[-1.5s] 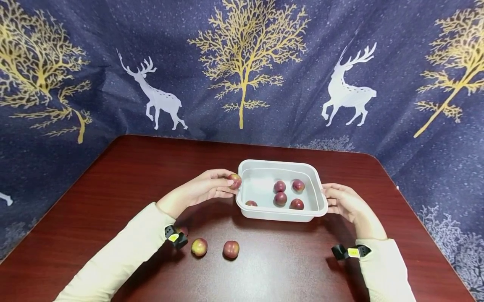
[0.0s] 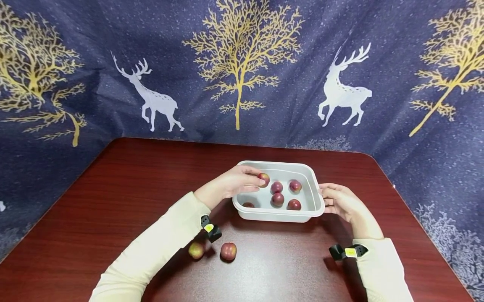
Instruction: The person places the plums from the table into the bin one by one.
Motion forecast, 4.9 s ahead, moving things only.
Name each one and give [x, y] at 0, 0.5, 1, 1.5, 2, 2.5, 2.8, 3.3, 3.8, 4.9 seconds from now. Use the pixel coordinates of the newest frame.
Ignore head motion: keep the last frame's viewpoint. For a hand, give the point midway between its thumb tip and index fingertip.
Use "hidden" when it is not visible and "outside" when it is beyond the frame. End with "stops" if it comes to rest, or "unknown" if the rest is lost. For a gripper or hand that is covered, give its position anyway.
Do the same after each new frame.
left hand: [263, 179] [268, 180] [269, 180] [267, 180] [268, 178] [268, 183] [269, 189] [259, 205] [249, 228] [229, 257]

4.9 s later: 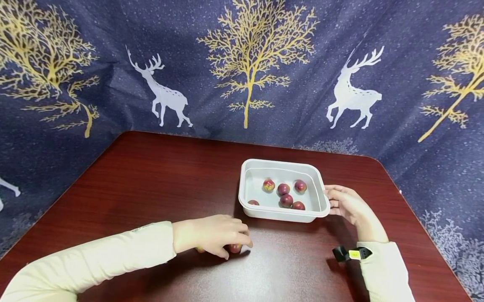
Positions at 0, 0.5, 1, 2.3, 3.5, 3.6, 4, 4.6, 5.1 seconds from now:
dark red plum: [234, 247] [235, 246] [237, 245] [244, 244] [257, 206] [258, 201] [263, 190] [272, 182] [275, 180]
left hand: [236, 254] [233, 252] [235, 251] [246, 250] [261, 208] [261, 203] [266, 192] [274, 182] [278, 179]

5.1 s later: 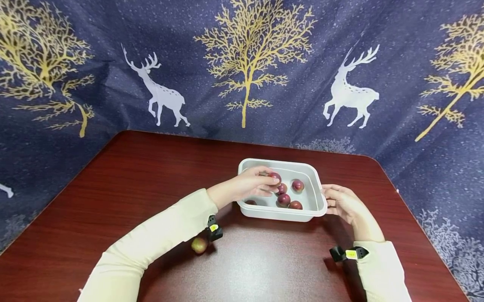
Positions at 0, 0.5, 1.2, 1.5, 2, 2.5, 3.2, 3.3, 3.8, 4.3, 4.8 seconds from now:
dark red plum: [274, 180] [274, 182] [273, 186] [276, 192] [267, 200] stops
left hand: [276, 179] [278, 183] [277, 190] [276, 188] [275, 188] [270, 184] [256, 196] [254, 198] [244, 212] [232, 228] [218, 245]

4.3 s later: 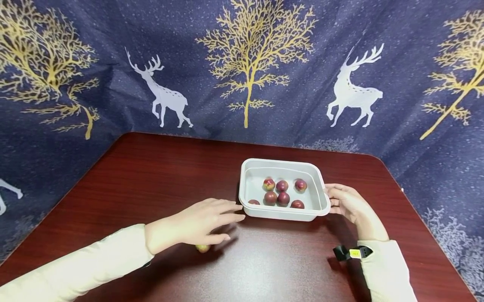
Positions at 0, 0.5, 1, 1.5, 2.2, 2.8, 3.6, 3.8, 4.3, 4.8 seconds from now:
yellow-green and red plum: [203, 245] [203, 245] [203, 242] [205, 239] [210, 235] [216, 228] [222, 212] [225, 205] [238, 190] [249, 178]
left hand: [235, 228] [221, 245] [211, 248] [204, 246] [213, 243] [221, 232] [227, 210] [230, 203] [241, 185] [249, 174]

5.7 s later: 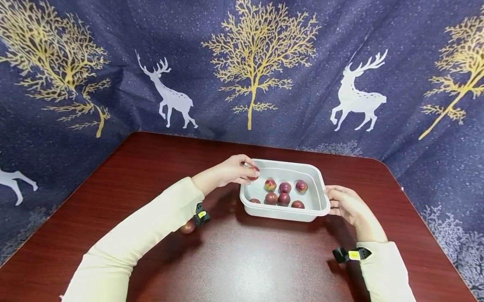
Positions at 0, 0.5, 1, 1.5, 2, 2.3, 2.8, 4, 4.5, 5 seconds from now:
yellow-green and red plum: [253, 173] [259, 190] stops
red plum with a yellow patch: [188, 226] [188, 226] [188, 226] [188, 226] [188, 226] [188, 226] [188, 226] [188, 224] [189, 222] [195, 214]
left hand: [257, 171] [255, 169] [251, 167] [239, 169] [228, 182] [220, 195] [211, 213] [191, 229] [191, 229] [199, 218]

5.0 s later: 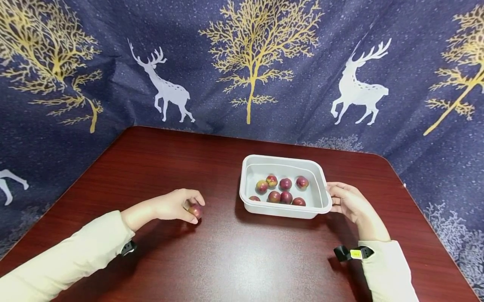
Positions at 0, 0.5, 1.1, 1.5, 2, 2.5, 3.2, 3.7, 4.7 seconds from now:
red plum with a yellow patch: [194, 211] [204, 204] [212, 194] [218, 182] [234, 172] [250, 168] [269, 170] [274, 172] [280, 182]
left hand: [198, 215] [206, 206] [214, 194] [219, 181] [235, 169] [251, 164] [271, 166] stops

